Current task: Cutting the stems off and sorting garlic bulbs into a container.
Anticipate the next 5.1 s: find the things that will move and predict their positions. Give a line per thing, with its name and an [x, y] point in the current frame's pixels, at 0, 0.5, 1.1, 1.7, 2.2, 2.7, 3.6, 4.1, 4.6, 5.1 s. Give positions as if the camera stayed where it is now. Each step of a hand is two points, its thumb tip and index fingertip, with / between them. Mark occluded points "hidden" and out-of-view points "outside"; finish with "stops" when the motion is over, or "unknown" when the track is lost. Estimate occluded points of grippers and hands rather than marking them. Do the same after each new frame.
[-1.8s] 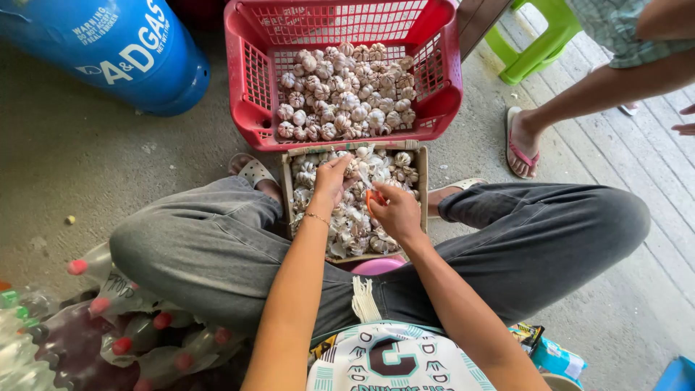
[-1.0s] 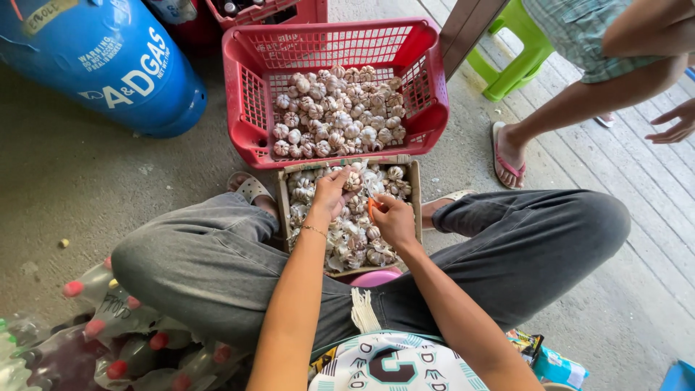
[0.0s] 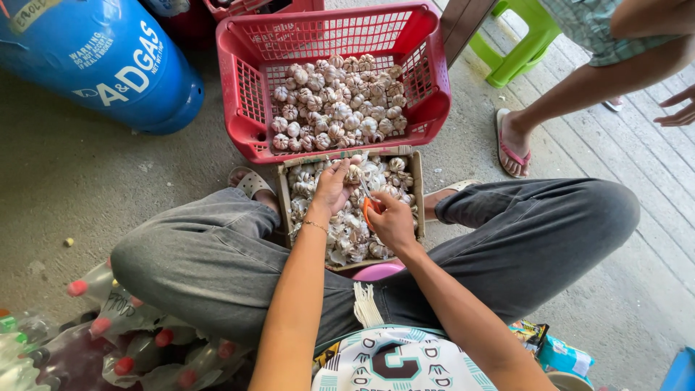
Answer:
orange-handled scissors: [367, 202] [367, 207] [370, 208] [371, 209] [385, 226] [389, 219] [380, 211] [391, 206] [381, 212] [391, 202]
garlic bulb: [352, 174] [350, 176] [356, 180] [350, 179] [341, 137] hidden hidden hidden hidden hidden
garlic bulb: hidden hidden hidden hidden hidden [340, 178] [358, 176] [362, 170] [361, 177] [365, 180]
left hand: [346, 161]/[356, 162] [345, 159]/[357, 166] [354, 165]/[365, 169] [345, 166]/[353, 172] [322, 133]/[335, 135] [341, 183]/[338, 174] [364, 185]/[368, 171] [364, 182]/[369, 165] [367, 191]/[371, 173] [365, 192]/[376, 171]
right hand: [363, 205]/[370, 194] [361, 207]/[369, 203] [360, 208]/[365, 209] [367, 210]/[371, 205] [385, 227]/[390, 218] [388, 221]/[395, 210] [374, 211]/[379, 205] [384, 203]/[380, 203] [379, 213]/[384, 204] [386, 200]/[379, 203]

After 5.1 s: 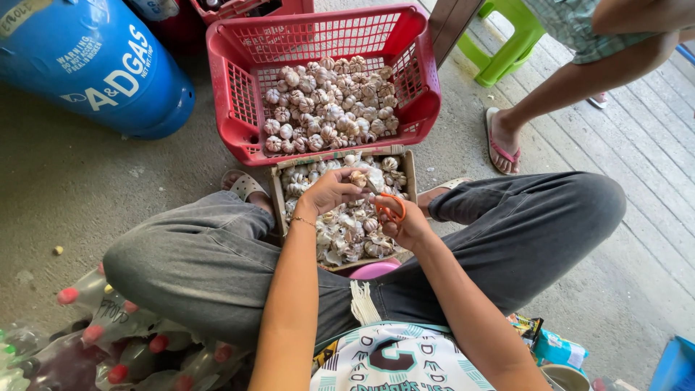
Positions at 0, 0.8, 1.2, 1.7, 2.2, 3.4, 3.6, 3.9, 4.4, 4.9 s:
orange-handled scissors: [384, 201] [388, 205] [386, 207] [386, 219] [436, 140] [425, 153] [412, 175] [418, 173] [431, 171] [419, 180]
cardboard box of garlic: [343, 209] [343, 209] [343, 209] [343, 209] [343, 209] [348, 210] [348, 207] [352, 208] [359, 204] [352, 202]
left hand: [358, 191]/[368, 170] [347, 171]/[353, 165] [338, 164]/[337, 174] [321, 170]/[316, 176] [252, 162]/[228, 166] [292, 206]/[277, 219] [289, 217]/[279, 215] [293, 211]/[287, 212] [299, 206]/[291, 205] [290, 201]/[284, 199]
right hand: [379, 199]/[373, 202] [385, 193]/[379, 199] [378, 195]/[374, 200] [386, 218]/[395, 221] [424, 137]/[445, 131] [416, 149]/[427, 147] [405, 179]/[413, 170] [411, 176]/[418, 168] [424, 177]/[427, 169] [416, 188]/[420, 175]

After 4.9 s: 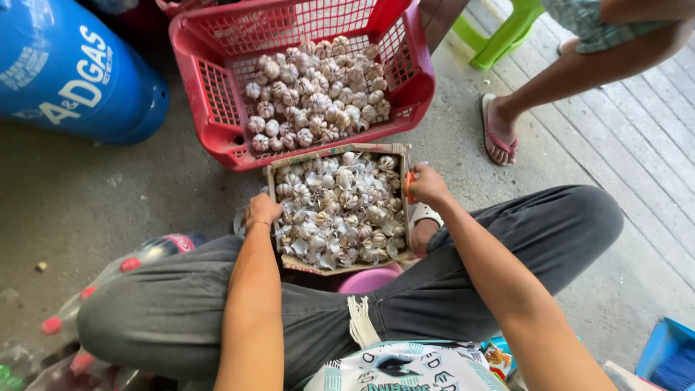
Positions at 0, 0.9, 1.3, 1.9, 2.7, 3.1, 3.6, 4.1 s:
orange-handled scissors: [409, 180] [352, 245] [358, 236] [352, 242] [363, 237] [366, 233] [358, 239] [358, 239]
cardboard box of garlic: [340, 210] [327, 234] stops
garlic bulb: hidden [324, 204] [332, 209] [336, 201] [339, 208] [338, 203] stops
left hand: [276, 207]/[270, 204] [321, 194]/[327, 194] [339, 206]/[340, 207] [328, 192]/[338, 188] [337, 200]/[345, 195] [330, 193]/[342, 192] stops
right hand: [406, 189]/[410, 174] [342, 247]/[343, 250] [363, 234]/[347, 242] [348, 245]/[354, 230] [356, 240]/[353, 235] [371, 229]/[353, 235] [356, 242]/[358, 230] [355, 242]/[356, 229]

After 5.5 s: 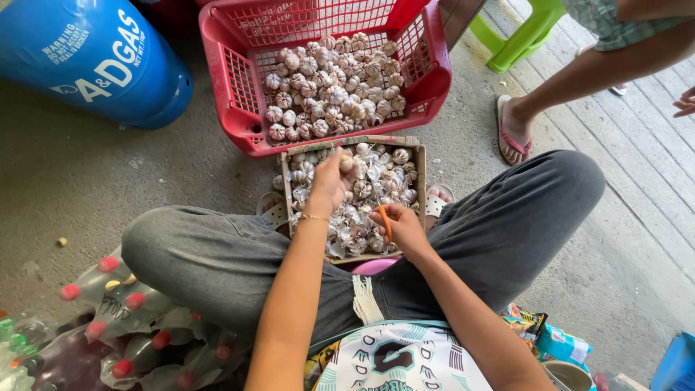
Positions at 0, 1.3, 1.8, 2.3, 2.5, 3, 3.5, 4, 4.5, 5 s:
orange-handled scissors: [383, 217] [379, 211] [375, 208] [375, 206] [376, 205] [381, 206] [383, 205] [379, 203] [384, 198] [383, 196]
left hand: [339, 148]/[350, 152] [354, 164]/[358, 178] [348, 161]/[359, 169] [358, 164]/[348, 171] [359, 164]/[349, 172] [362, 165]/[366, 160] [358, 160]/[367, 155] [358, 158]/[369, 155] [361, 165]/[371, 166] [358, 158]/[370, 154]
right hand: [373, 214]/[371, 214] [373, 213]/[379, 206] [371, 211]/[378, 197] [371, 209]/[378, 194] [371, 209]/[378, 196] [371, 205]/[376, 199] [373, 207]/[379, 198] [375, 208]/[380, 191] stops

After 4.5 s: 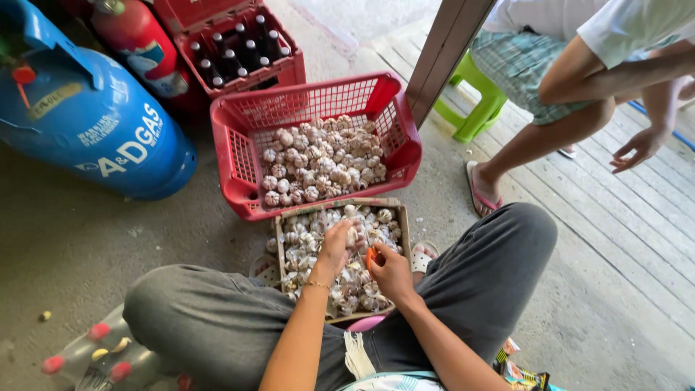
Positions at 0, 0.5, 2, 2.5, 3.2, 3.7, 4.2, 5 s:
orange-handled scissors: [371, 252] [370, 250] [377, 253] [385, 248] [390, 247] [386, 245] [366, 255] [369, 251]
garlic bulb: [351, 234] [353, 225] [336, 215] hidden hidden hidden hidden hidden
left hand: [349, 222]/[358, 223] [346, 216]/[357, 212] [333, 206]/[339, 206] [335, 228]/[339, 235] [346, 255]/[343, 248] [338, 263]/[328, 247] [333, 213]/[340, 211] [344, 219]/[346, 214]
right hand: [365, 257]/[371, 247] [367, 257]/[368, 243] [372, 253]/[375, 245] [379, 247]/[384, 238] [383, 243]/[389, 235] [380, 242]/[383, 235] [364, 261]/[367, 246] [368, 256]/[372, 239]

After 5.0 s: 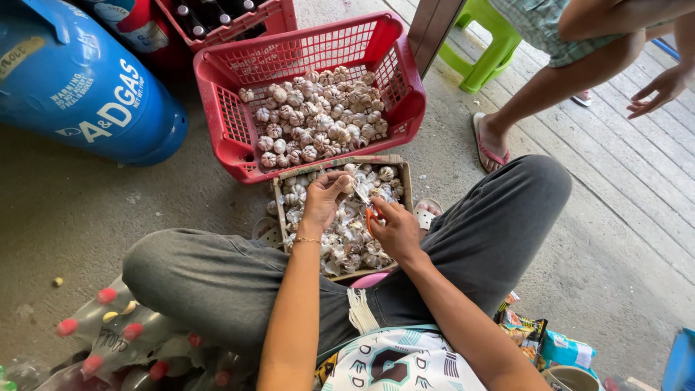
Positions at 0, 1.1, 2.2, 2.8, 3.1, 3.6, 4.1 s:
left hand: [343, 179]/[346, 174] [340, 176]/[351, 175] [340, 177]/[350, 174] [336, 171]/[351, 172] [341, 173]/[350, 179] [341, 173]/[351, 182] [343, 173]/[360, 178]

